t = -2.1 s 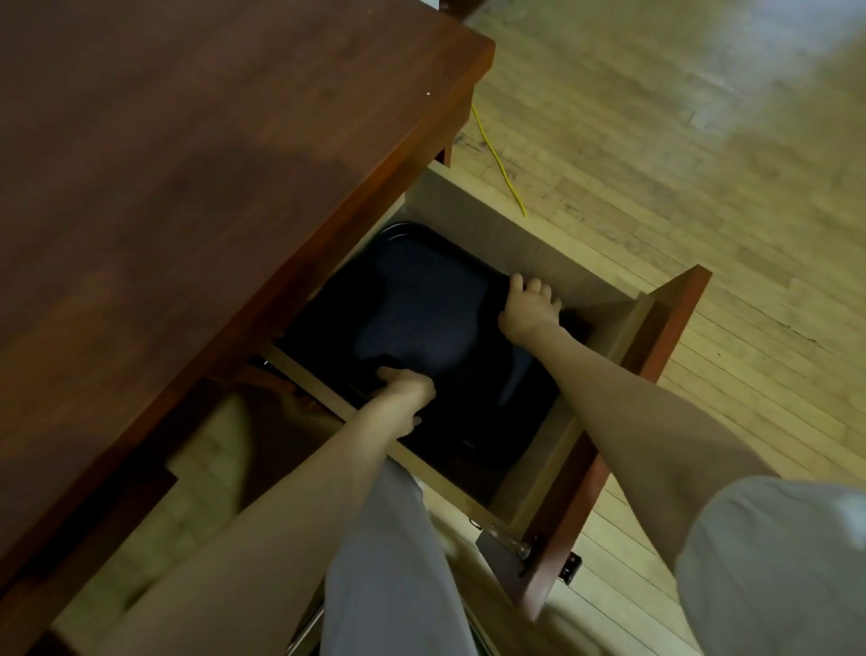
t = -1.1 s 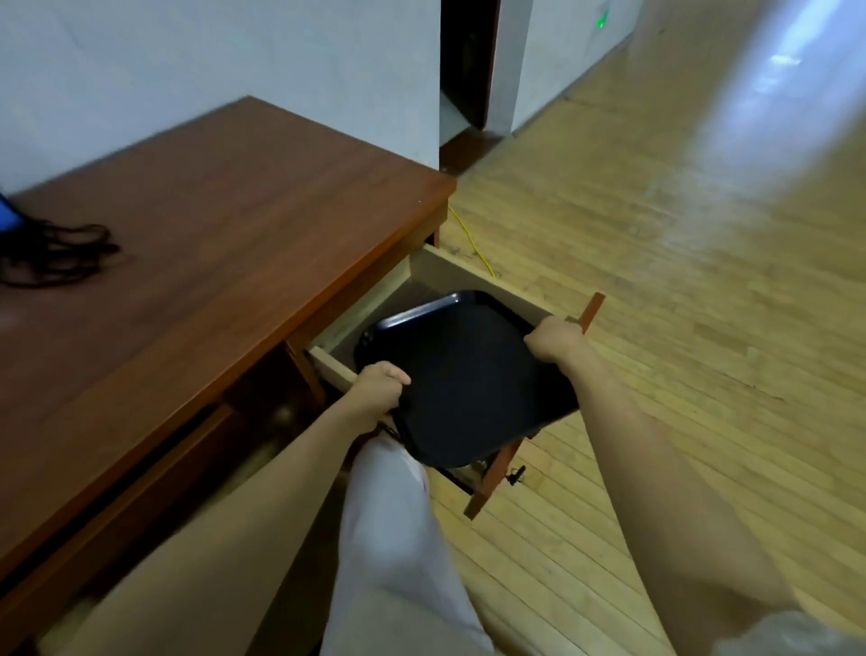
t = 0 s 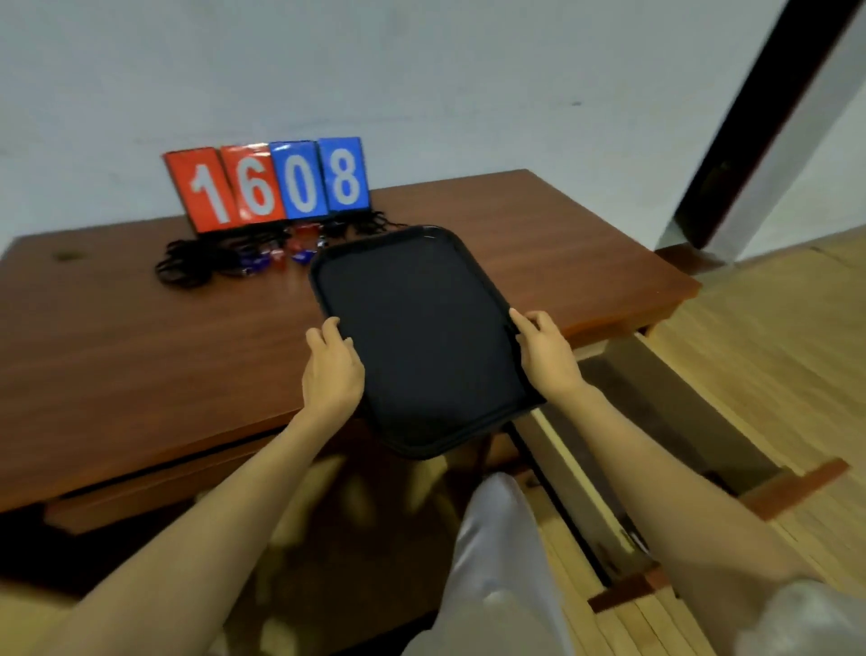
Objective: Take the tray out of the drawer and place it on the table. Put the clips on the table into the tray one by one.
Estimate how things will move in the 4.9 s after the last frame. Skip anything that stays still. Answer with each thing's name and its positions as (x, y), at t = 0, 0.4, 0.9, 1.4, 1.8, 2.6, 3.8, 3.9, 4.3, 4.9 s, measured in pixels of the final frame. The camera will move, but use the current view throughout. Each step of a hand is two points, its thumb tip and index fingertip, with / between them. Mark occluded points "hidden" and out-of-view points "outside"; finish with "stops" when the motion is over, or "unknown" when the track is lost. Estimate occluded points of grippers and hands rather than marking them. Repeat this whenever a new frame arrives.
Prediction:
black plastic tray: (424, 338) (307, 350) (318, 334) (312, 333) (301, 324) (298, 320) (295, 312) stops
blue whistle-shaped clip: (261, 261) (261, 261) (261, 261) (261, 261) (261, 261) (261, 261) (261, 261) (262, 252) (237, 274) (213, 309)
blue whistle-shaped clip: (303, 256) (303, 256) (303, 256) (303, 256) (303, 256) (303, 256) (298, 257) (307, 252) (305, 245) (288, 281)
left hand: (346, 334)/(331, 317) (226, 373)/(208, 363) (299, 366)/(289, 385) (229, 369)/(212, 350) (219, 357)/(170, 345) (231, 336)/(218, 311) (255, 250)/(239, 246) (249, 244)/(238, 239) (230, 267)/(220, 258) (210, 337)/(205, 308)
right hand: (512, 327)/(507, 319) (399, 316)/(385, 305) (408, 338)/(413, 323) (409, 300)/(401, 287) (393, 303)/(389, 295) (367, 293)/(366, 281) (299, 258)/(298, 247) (305, 254)/(306, 246) (307, 248)/(303, 240) (293, 284)/(288, 281)

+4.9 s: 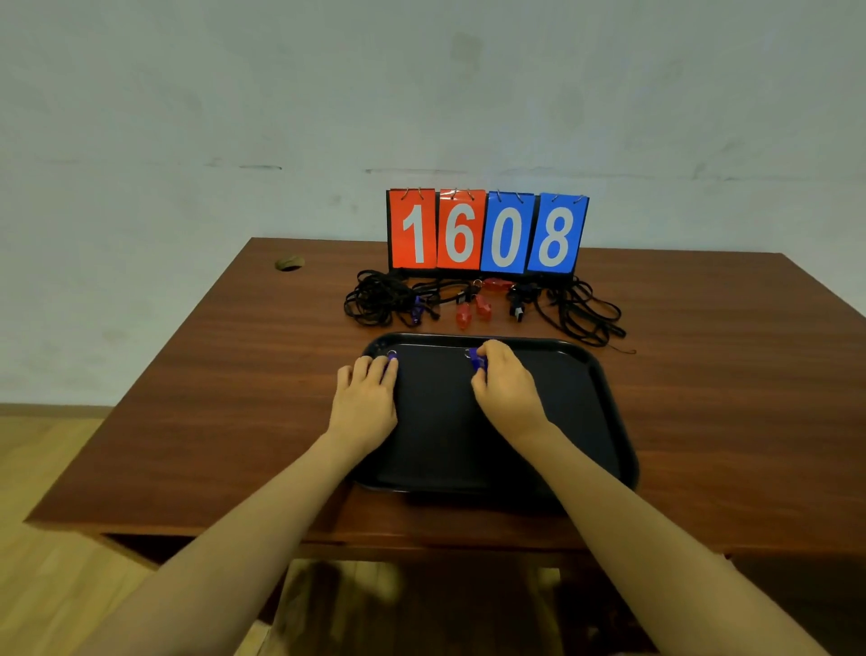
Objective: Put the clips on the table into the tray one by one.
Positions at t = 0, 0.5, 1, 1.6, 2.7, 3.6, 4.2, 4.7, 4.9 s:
blue whistle-shaped clip: (478, 360) (452, 358) (412, 355) (416, 353) (406, 351) stops
red whistle-shaped clip: (463, 314) (463, 314) (463, 314) (463, 314) (463, 314) (463, 314) (461, 312) (482, 326) (491, 333)
left hand: (384, 398)/(386, 363) (380, 362)/(386, 339) (373, 378)/(378, 356) (368, 383)/(373, 352) (369, 391)/(375, 362) (425, 320)/(433, 300) (410, 312)/(411, 290) (407, 313)/(420, 284) (419, 314)/(441, 295)
right hand: (483, 367)/(478, 360) (461, 358)/(455, 351) (416, 368)/(413, 358) (418, 362)/(412, 342) (413, 365)/(402, 344) (466, 315)/(467, 294) (467, 314)/(459, 291) (507, 322)/(493, 290) (525, 329)/(510, 297)

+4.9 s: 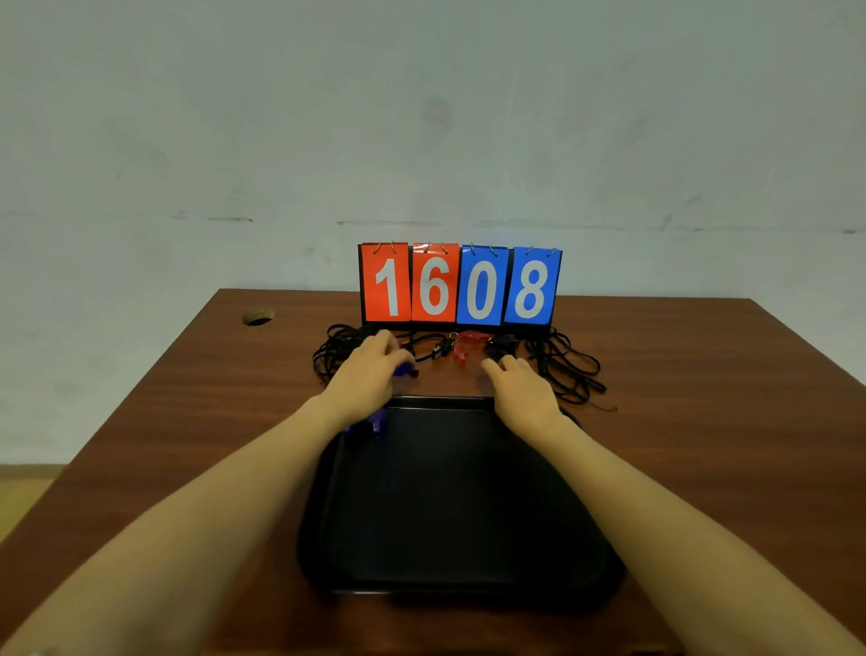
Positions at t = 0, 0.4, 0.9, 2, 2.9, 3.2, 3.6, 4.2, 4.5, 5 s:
blue whistle-shaped clip: (403, 369) (411, 404) (420, 450) (396, 420) (397, 419) hidden hidden hidden hidden hidden
red whistle-shaped clip: (468, 395) (490, 416) (475, 422) (432, 427) (417, 423) stops
red whistle-shaped clip: (461, 349) (461, 349) (461, 349) (461, 349) (461, 349) (461, 349) (461, 349) (458, 359) (450, 375) (459, 374)
red whistle-shaped clip: (475, 337) (475, 337) (475, 337) (475, 337) (475, 337) (475, 337) (475, 337) (462, 347) (467, 370) (510, 382)
left hand: (390, 377)/(413, 356) (411, 463)/(438, 442) (409, 464)/(419, 443) (381, 457)/(387, 434) (385, 430)/(397, 401) (388, 425)/(414, 391) (448, 376)/(457, 350) (454, 371)/(457, 359) (436, 379)/(445, 362) (452, 366)/(450, 356)
right hand: (503, 390)/(486, 356) (503, 422)/(483, 389) (478, 427)/(470, 394) (425, 433)/(429, 412) (408, 432)/(417, 402) (451, 410)/(450, 397) (494, 359)/(490, 336) (470, 352)/(466, 333) (472, 368)/(470, 350) (502, 382)/(509, 368)

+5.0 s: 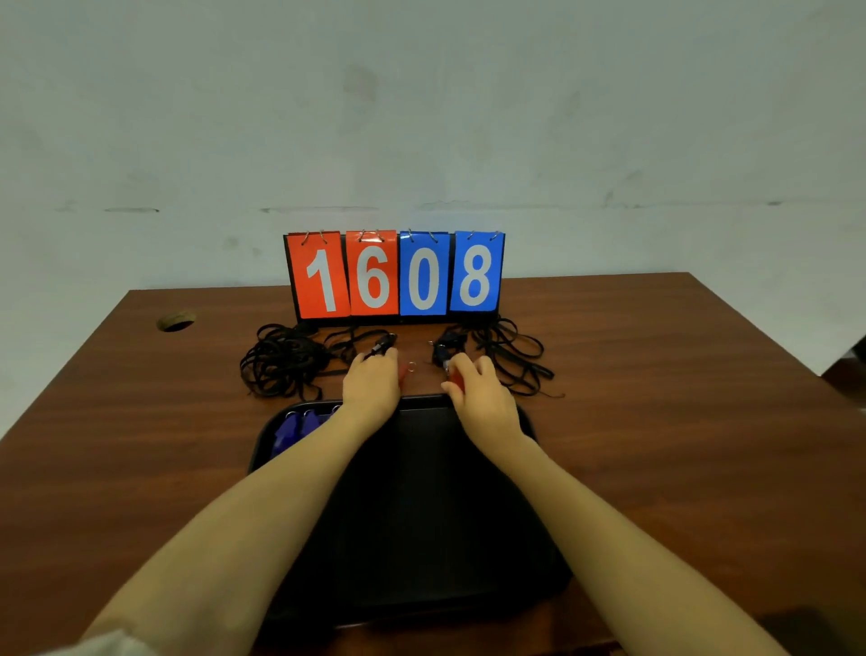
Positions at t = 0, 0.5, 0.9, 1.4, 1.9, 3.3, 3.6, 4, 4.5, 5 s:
red whistle-shaped clip: (402, 372) (389, 430) (395, 449) (381, 427) (379, 430) hidden (374, 428) stops
red whistle-shaped clip: (455, 377) (475, 420) (491, 454) (451, 440) (428, 428) (399, 425) stops
left hand: (393, 365)/(391, 354) (406, 439)/(391, 414) (411, 459)/(396, 422) (383, 439)/(394, 412) (376, 435)/(378, 403) (394, 393)/(405, 376) (383, 376)/(383, 357) (388, 356)/(372, 342) (357, 356)/(353, 338) (399, 347)/(401, 327)
right hand: (446, 380)/(453, 363) (457, 417)/(467, 420) (473, 448)/(480, 447) (451, 447)/(432, 425) (415, 441)/(422, 407) (447, 383)/(451, 370) (449, 365)/(455, 347) (447, 356)/(457, 335) (457, 371)/(462, 353) (455, 371)/(459, 355)

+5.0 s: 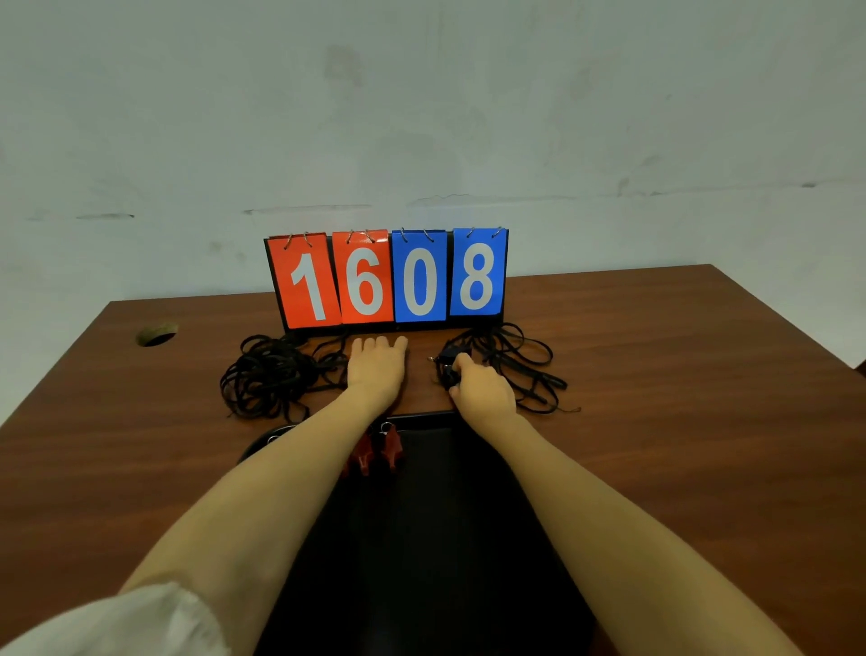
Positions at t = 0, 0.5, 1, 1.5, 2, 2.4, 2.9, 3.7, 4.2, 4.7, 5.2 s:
black whistle-shaped clip: (451, 377) (449, 389) (448, 405) (446, 442) (443, 445) (428, 447) (423, 443) (476, 457) (499, 448) (461, 447) (451, 446)
black whistle-shaped clip: (386, 358) (393, 365) (408, 413) (415, 428) (376, 443) (377, 445) (378, 446) (456, 450) (425, 445) stops
left hand: (394, 358)/(396, 335) (391, 376)/(396, 350) (407, 431)/(406, 394) (400, 451)/(414, 406) (376, 459)/(372, 418) (376, 460)/(370, 420) (374, 464)/(370, 422) (445, 468)/(462, 420) (405, 479)/(411, 421) (406, 476)/(419, 432) (398, 481)/(421, 430)
right hand: (456, 384)/(460, 365) (467, 340)/(467, 320) (466, 417)/(465, 399) (457, 464)/(456, 439) (430, 458)/(453, 468) (405, 464)/(432, 457) (402, 467)/(434, 445) (464, 483)/(462, 420) (509, 461)/(496, 414) (448, 459)/(462, 429) (442, 454)/(446, 419)

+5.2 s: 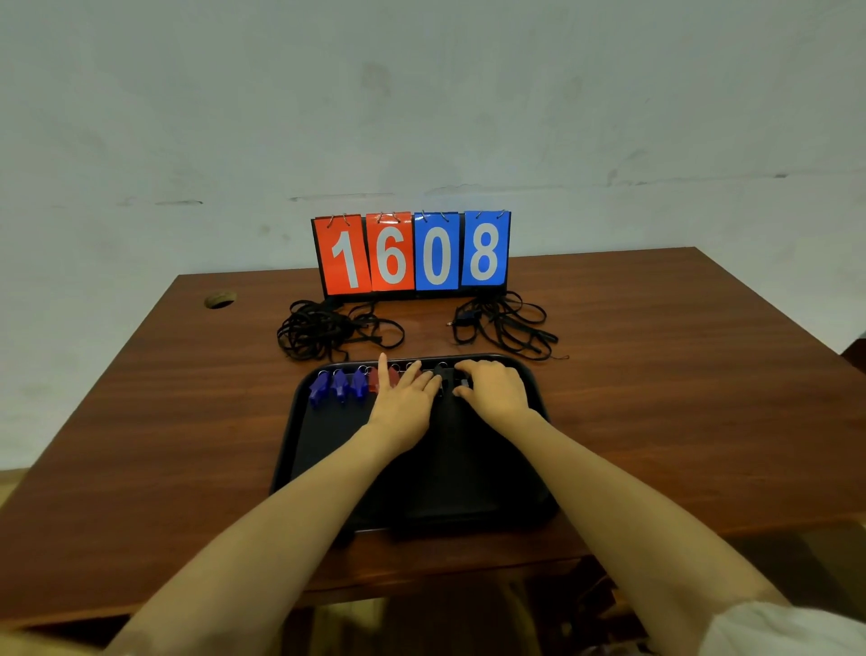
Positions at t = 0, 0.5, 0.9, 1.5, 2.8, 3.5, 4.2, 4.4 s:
black whistle-shaped clip: (465, 317) (465, 317) (465, 317) (461, 310) (492, 379) (490, 376) (470, 380) (471, 380)
left hand: (420, 399)/(438, 364) (422, 384)/(434, 350) (434, 336)/(434, 327) (443, 307)/(442, 301) (455, 398)/(463, 364) (458, 401)/(471, 364) (437, 399)/(436, 366) (439, 402)/(440, 366)
right hand: (455, 384)/(457, 360) (462, 352)/(472, 337) (477, 316)/(471, 303) (464, 311)/(464, 298) (489, 388)/(499, 372) (486, 381)/(500, 367) (467, 386)/(458, 364) (471, 382)/(462, 365)

